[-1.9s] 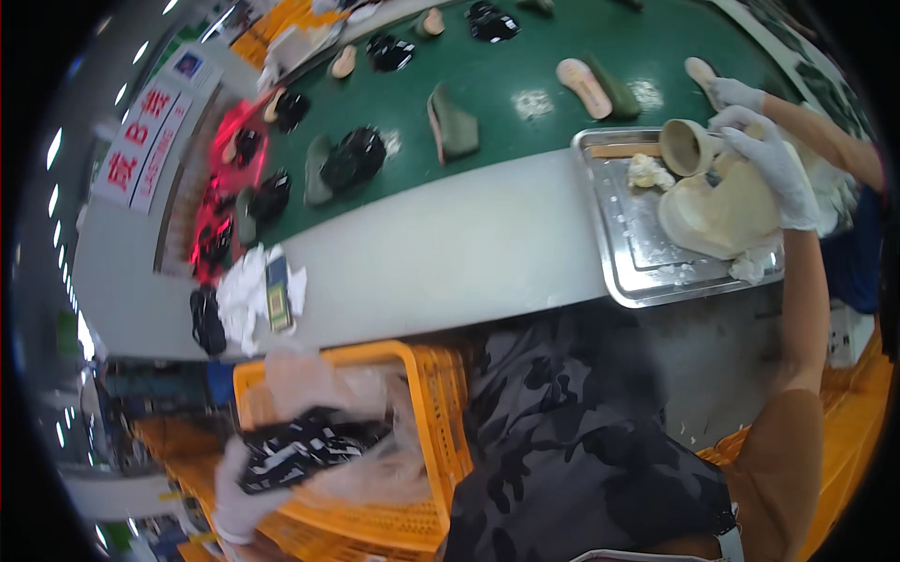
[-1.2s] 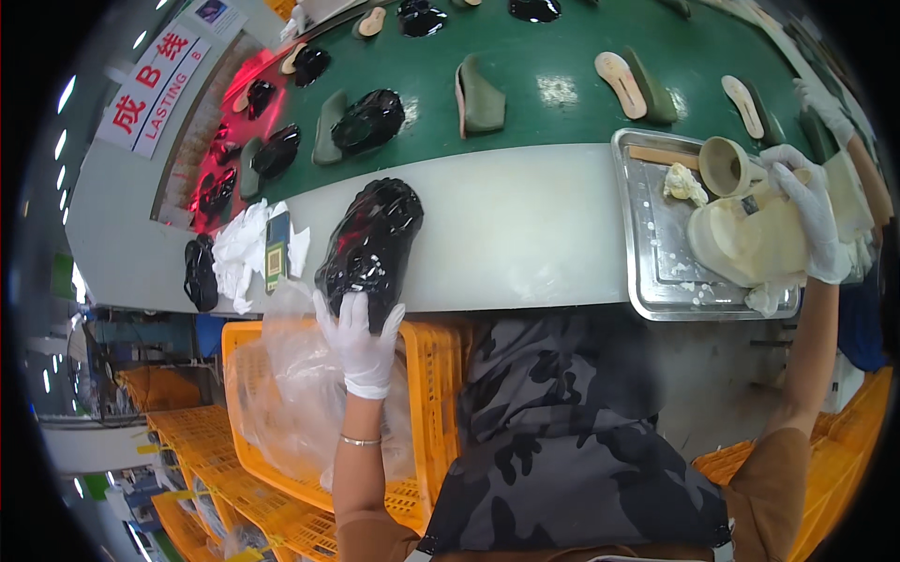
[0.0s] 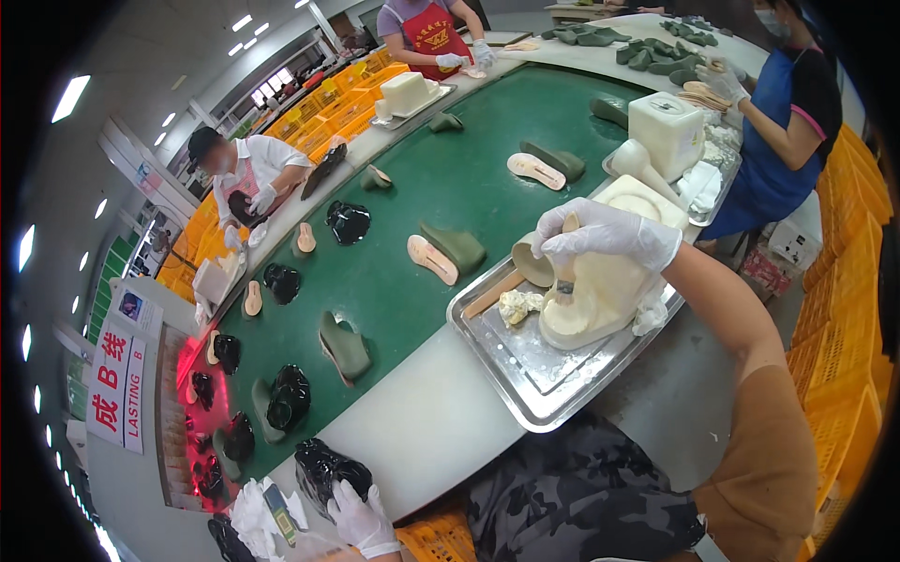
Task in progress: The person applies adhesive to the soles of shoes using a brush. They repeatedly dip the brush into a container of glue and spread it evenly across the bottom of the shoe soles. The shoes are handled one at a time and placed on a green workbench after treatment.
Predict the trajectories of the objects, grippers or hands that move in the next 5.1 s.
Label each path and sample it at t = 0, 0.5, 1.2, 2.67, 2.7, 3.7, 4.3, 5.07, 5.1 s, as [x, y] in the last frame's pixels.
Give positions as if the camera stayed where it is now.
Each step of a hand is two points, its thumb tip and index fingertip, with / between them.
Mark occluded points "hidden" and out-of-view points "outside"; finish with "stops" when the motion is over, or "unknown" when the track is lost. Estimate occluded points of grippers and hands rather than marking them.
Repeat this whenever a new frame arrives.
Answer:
wooden-handled glue brush: [567, 263] [536, 252] [537, 269] [529, 257] [528, 257] [530, 265] [529, 261] stops
stack of glossy black shoe uppers: [330, 475] [319, 456] stops
left hand: [373, 491]/[341, 482] [398, 459]/[367, 437] [465, 436]/[421, 379] [506, 289]/[452, 220] [507, 289]/[454, 221] [509, 294]/[458, 222] [500, 289]/[450, 224] [489, 269]/[467, 212] [488, 268]/[466, 213]
right hand: [548, 251]/[544, 254] [512, 259]/[504, 260] [509, 276]/[506, 281] [507, 283]/[466, 206] [508, 282]/[466, 207] [510, 293]/[463, 217] [509, 289]/[464, 214] [498, 266]/[468, 211] [498, 266]/[468, 212]

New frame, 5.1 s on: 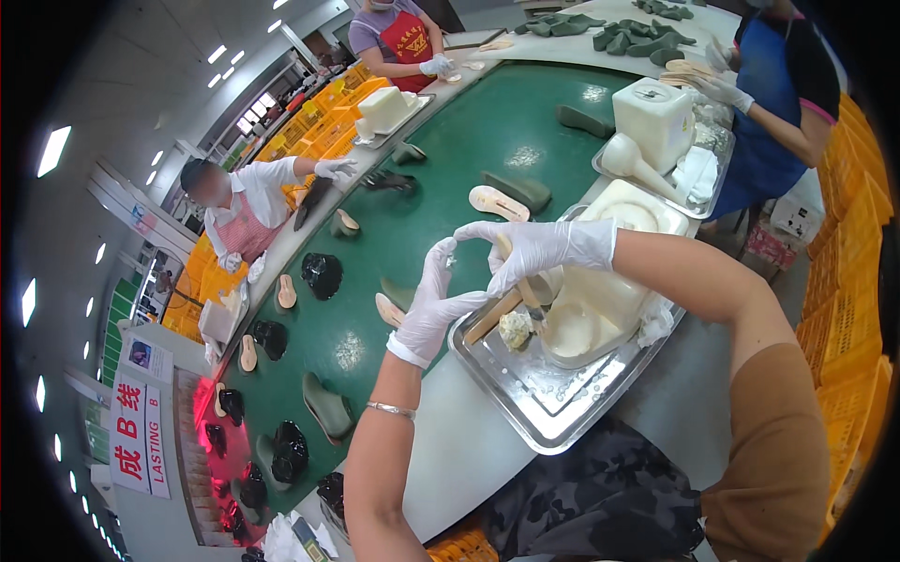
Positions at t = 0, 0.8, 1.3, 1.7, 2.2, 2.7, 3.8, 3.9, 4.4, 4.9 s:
wooden-handled glue brush: [522, 281] [524, 285] [525, 281] [518, 313] [539, 291] [538, 326] [575, 298] [579, 310] [575, 334] [585, 311]
stack of glossy black shoe uppers: [332, 499] [332, 499] [332, 499] [332, 499] [343, 516] [350, 510] stops
glossy black mesh-lined shoe upper: hidden hidden hidden hidden hidden hidden [278, 522] [273, 513] [439, 437] [516, 436]
left hand: [482, 300]/[455, 241] [486, 298]/[457, 243] [485, 300]/[459, 251] [450, 456]/[426, 422] [371, 523]/[345, 517] [357, 535]/[344, 522] [267, 547]/[255, 525] [273, 543]/[257, 523] [436, 459]/[424, 438] [500, 445]/[511, 415]
right hand: [492, 297]/[456, 240] [492, 299]/[455, 248] [495, 295]/[461, 246] [489, 287]/[475, 285] [497, 257]/[498, 265] [540, 302]/[528, 298] [584, 251]/[571, 257] [596, 279]/[581, 280] [582, 344]/[570, 333] [601, 309]/[582, 301]

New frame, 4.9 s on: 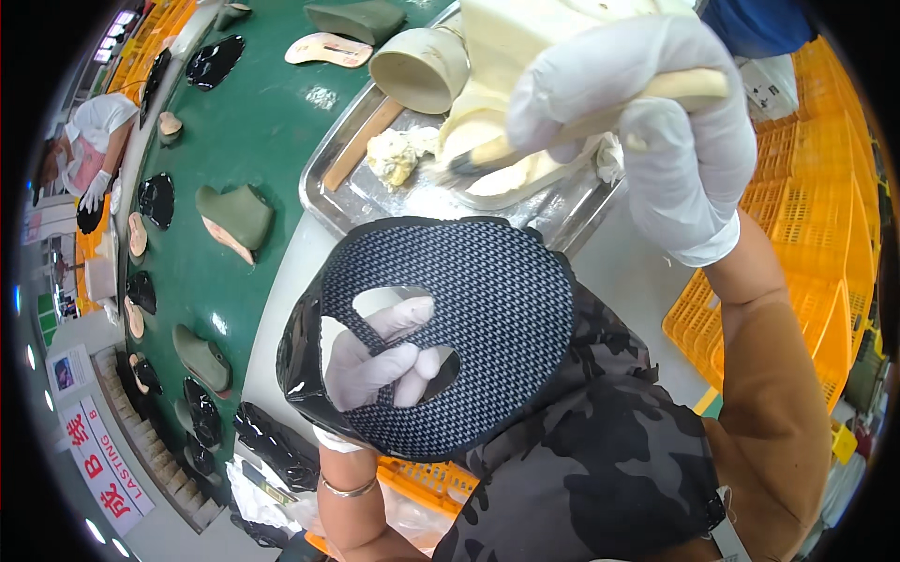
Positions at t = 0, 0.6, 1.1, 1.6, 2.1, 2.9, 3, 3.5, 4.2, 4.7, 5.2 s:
wooden-handled glue brush: [577, 126] [599, 149] [525, 142] [569, 222] [493, 147] [531, 189] [542, 165] [518, 253] [527, 268] [484, 293] [492, 319]
glossy black mesh-lined shoe upper: [429, 337] [440, 339] [422, 346] [364, 342] [366, 347] [347, 348] [346, 347] [320, 327] [306, 384] [310, 387] [315, 401]
left hand: [407, 357]/[413, 302] [415, 364]/[422, 318] [404, 361]/[396, 318] [376, 355]/[339, 315] [379, 361]/[346, 324] [361, 359]/[323, 325] [362, 358]/[324, 326] [339, 339]/[294, 310] [340, 367]/[282, 383] [313, 347]/[297, 379] [309, 381]/[300, 361]
right hand: [642, 132]/[557, 99] [578, 183]/[539, 142] [553, 90]/[489, 99] [657, 138]/[589, 137] [558, 31]/[509, 53] [596, 62]/[562, 67] [631, 38]/[594, 33] [603, 173]/[575, 164] [604, 163]/[584, 148] [516, 203]/[516, 153] [490, 282]/[487, 230]

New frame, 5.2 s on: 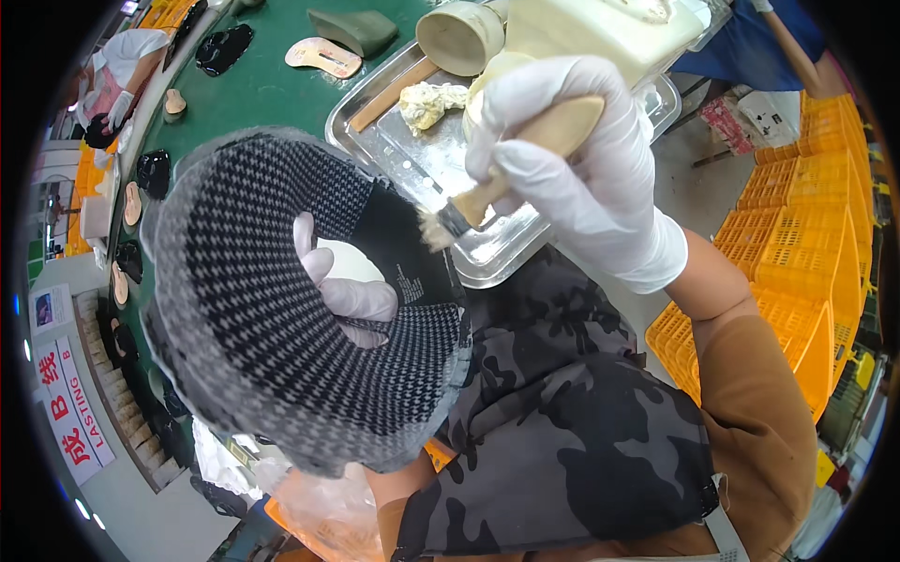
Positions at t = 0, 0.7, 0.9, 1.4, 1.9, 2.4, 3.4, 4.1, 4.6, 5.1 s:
wooden-handled glue brush: [509, 176] [513, 245] [480, 213] [454, 159] outside [625, 5] outside [527, 50] [508, 139] [541, 98]
glossy black mesh-lined shoe upper: [307, 298] [303, 332] [321, 325] [333, 269] [223, 254] [190, 299] [177, 332] stops
glossy black mesh-lined shoe upper: hidden hidden hidden hidden hidden hidden hidden [292, 387] [338, 318] [316, 308]
left hand: [302, 288]/[297, 263] [319, 320]/[302, 276] [333, 299]/[309, 283] [329, 293]/[323, 264] [218, 296]/[204, 277] [173, 320]/[165, 306] [276, 427]/[255, 415] [269, 410]/[260, 392] [320, 344]/[309, 314] [308, 342]/[302, 306]
right hand: [510, 140]/[512, 94] [500, 249]/[520, 190] [462, 220]/[475, 175] [452, 156]/[466, 114] outside outside outside [517, 42]/[514, 25] [507, 156]/[500, 143] [544, 92]/[538, 85]

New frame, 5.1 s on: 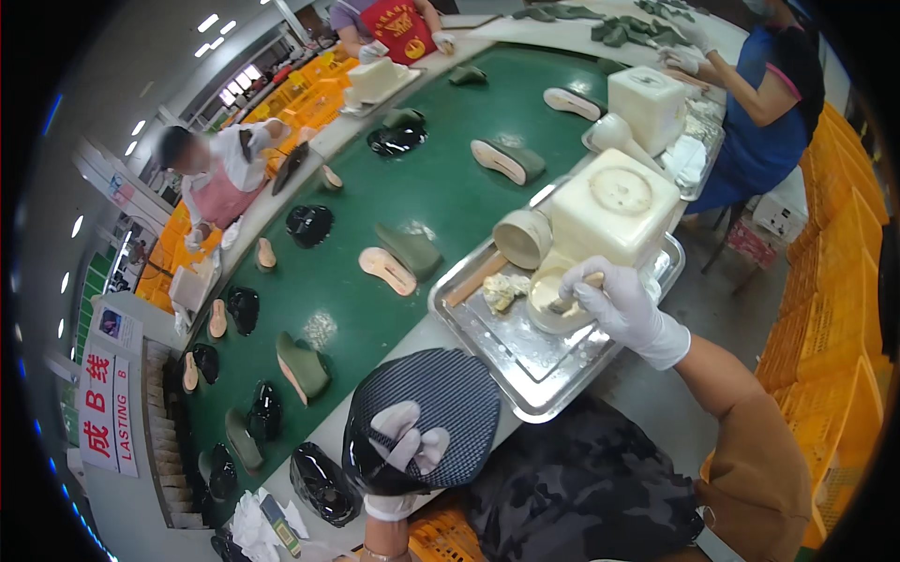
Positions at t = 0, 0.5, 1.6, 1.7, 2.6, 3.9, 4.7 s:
wooden-handled glue brush: [577, 291] [557, 289] [544, 288] [555, 290] [567, 303] [551, 347] [544, 357]
glossy black mesh-lined shoe upper: [422, 419] [503, 412] [486, 419] [479, 418] [461, 416] [432, 404] [422, 414]
left hand: [411, 439]/[412, 416] [502, 419]/[504, 394] [476, 428]/[477, 398] [468, 428]/[473, 397] [464, 440]/[443, 404] [436, 415]/[441, 382] [436, 405]/[415, 374]
right hand: [578, 287]/[575, 282] [546, 293]/[543, 293] [552, 269]/[533, 263] [568, 259]/[547, 261] [596, 263]/[575, 263] [557, 310]/[546, 298] [540, 351]/[540, 321]

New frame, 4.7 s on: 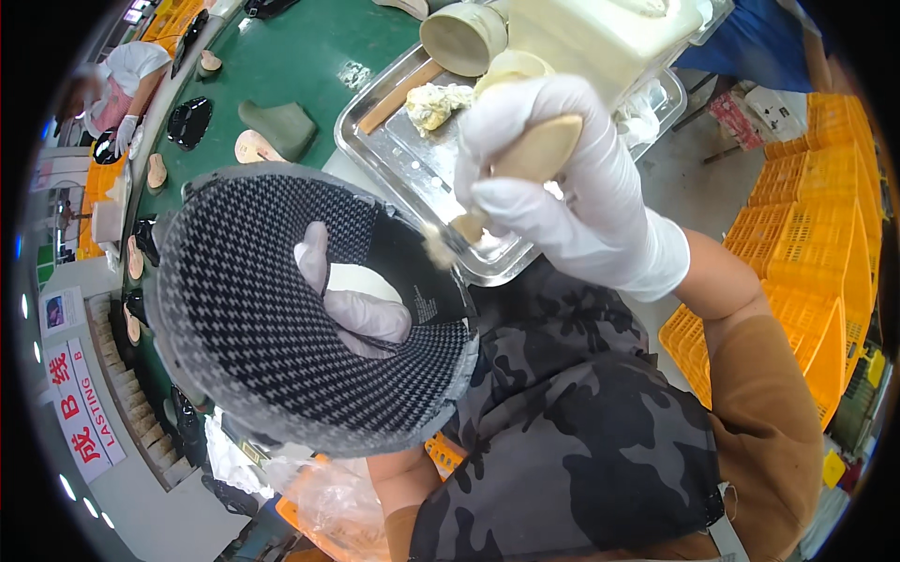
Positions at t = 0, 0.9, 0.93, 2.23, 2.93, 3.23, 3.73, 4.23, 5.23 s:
wooden-handled glue brush: [499, 197] [523, 277] [528, 283] [504, 3] [522, 14] [533, 12] [573, 26] [580, 26] [505, 27]
glossy black mesh-lined shoe upper: [315, 306] [311, 318] [311, 317] [327, 233] [365, 258] [348, 282] [209, 260] [216, 282] [191, 306]
left hand: [329, 290]/[299, 244] [317, 312]/[290, 268] [318, 311]/[291, 267] [362, 256]/[320, 246] [367, 297]/[343, 260] [344, 318]/[315, 278] [202, 292]/[188, 271] [198, 304]/[184, 283] unknown
right hand: [491, 184]/[488, 126] [505, 271]/[530, 195] [516, 284]/[538, 203] outside outside outside outside outside outside

